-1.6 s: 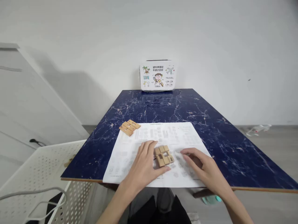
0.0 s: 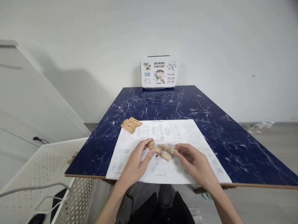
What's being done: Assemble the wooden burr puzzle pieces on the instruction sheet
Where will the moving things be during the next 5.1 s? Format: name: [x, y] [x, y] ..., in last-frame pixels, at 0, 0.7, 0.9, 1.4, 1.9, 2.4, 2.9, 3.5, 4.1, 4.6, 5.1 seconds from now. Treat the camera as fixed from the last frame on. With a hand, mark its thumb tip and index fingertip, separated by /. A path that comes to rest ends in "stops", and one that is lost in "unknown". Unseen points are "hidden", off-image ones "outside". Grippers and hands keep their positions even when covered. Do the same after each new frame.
light wooden notched block: [152, 146] [132, 143] [131, 143] [142, 141] [143, 144] [139, 145] [140, 145] [139, 148] [140, 152] [144, 151] [148, 153]
light wooden notched block: [169, 149] [171, 148] [171, 148] [149, 147] [141, 148] [139, 147] [139, 147] [139, 147] [141, 147] [144, 146] [146, 148]
left hand: [154, 150]/[154, 140] [123, 134]/[138, 143] [129, 134]/[136, 140] [145, 145]/[149, 140] [144, 150]/[145, 137] [138, 149]/[143, 138] [143, 152]/[147, 139] [140, 155]/[148, 141] [142, 146]/[151, 150] [144, 147]/[147, 150] [148, 148]/[149, 142]
right hand: [176, 152]/[175, 148] [178, 151]/[176, 148] [180, 151]/[177, 148] [157, 147]/[154, 144] [149, 148]/[148, 147] [145, 148]/[144, 148] [147, 148]/[146, 146] [147, 147]/[144, 152] [151, 144]/[147, 150] [153, 142]/[152, 151] [156, 142]/[155, 149]

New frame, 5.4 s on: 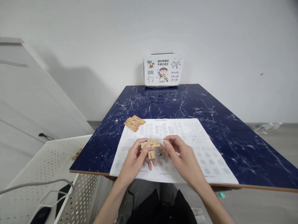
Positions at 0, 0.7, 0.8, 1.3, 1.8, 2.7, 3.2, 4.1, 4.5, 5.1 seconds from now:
light wooden notched block: [151, 149] [151, 150] [153, 150] [157, 153] [160, 154] [162, 157] [163, 160] [172, 147] [191, 124] [194, 123]
light wooden notched block: [151, 145] [151, 145] [153, 145] [157, 149] [159, 150] [159, 153] [159, 155] [170, 146] [191, 124] [194, 123]
light wooden notched block: hidden [168, 151] [168, 152] [165, 155] [167, 155] [168, 155] [165, 158] [172, 146] [191, 123] [194, 122]
left hand: [151, 145]/[152, 141] [150, 144]/[151, 143] [151, 145]/[151, 143] [155, 152]/[156, 144] [164, 167]/[158, 146] [166, 171]/[162, 150] [167, 172]/[163, 149] [167, 175]/[160, 141] [163, 163]/[163, 153] [139, 130]/[128, 118]
right hand: [165, 142]/[164, 144] [172, 154]/[169, 151] [171, 156]/[169, 153] [166, 160]/[167, 156] [171, 161]/[170, 158] [175, 160]/[170, 156] [172, 163]/[164, 158] [180, 145]/[186, 164] [195, 124]/[200, 133] [155, 122]/[161, 131]

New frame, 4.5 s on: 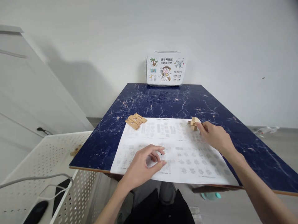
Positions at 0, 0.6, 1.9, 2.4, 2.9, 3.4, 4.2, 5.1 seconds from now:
flat brown slotted wooden piece: [133, 124] [133, 124] [143, 128] [139, 125] [141, 123] [139, 119] [153, 125] [153, 120]
flat brown slotted wooden piece: [136, 121] [136, 121] [150, 127] [149, 131] stops
flat brown slotted wooden piece: [141, 118] [141, 118] [155, 127] [158, 125] [159, 122] [162, 120] [160, 121] [159, 118]
left hand: [166, 162]/[165, 152] [141, 128]/[130, 116] [152, 138]/[150, 121] [143, 134]/[140, 117] [147, 132]/[142, 114] [145, 127]/[140, 112] [146, 125]/[150, 125] [148, 122]/[151, 121]
right hand: [197, 124]/[202, 133] [157, 121]/[163, 130] [152, 139]/[151, 121] [154, 133]/[156, 120] [155, 129]/[159, 115] [157, 129]/[162, 112] [155, 132]/[158, 111] [158, 125]/[157, 110]

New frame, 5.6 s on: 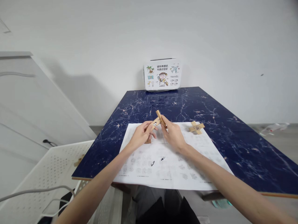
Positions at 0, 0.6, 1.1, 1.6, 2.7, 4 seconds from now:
flat brown slotted wooden piece: [156, 123] [155, 124] [153, 123] [147, 117] [140, 114] [153, 120]
flat brown slotted wooden piece: [148, 139] [148, 139] [148, 139] [148, 139] [157, 118] [153, 121]
flat brown slotted wooden piece: [161, 119] [153, 124] [152, 122] [146, 119] [140, 116] [153, 123]
left hand: [155, 125]/[156, 124] [154, 125]/[152, 126] [153, 125]/[153, 131] [147, 119]/[149, 125] [143, 119]/[145, 121] [155, 127]/[154, 127]
right hand: [162, 125]/[159, 116] [160, 130]/[153, 119] [160, 130]/[153, 120] [154, 132]/[153, 118] [160, 120]/[159, 117] [153, 128]/[152, 119]

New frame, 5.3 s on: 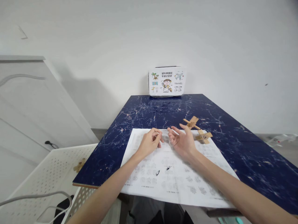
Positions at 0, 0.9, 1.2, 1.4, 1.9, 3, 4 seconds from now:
right hand: [179, 124]/[175, 128] [167, 129]/[168, 133] [167, 129]/[168, 133] [167, 129]/[168, 133] [167, 129]/[168, 132] [167, 129]/[167, 132] [177, 121]/[183, 135]

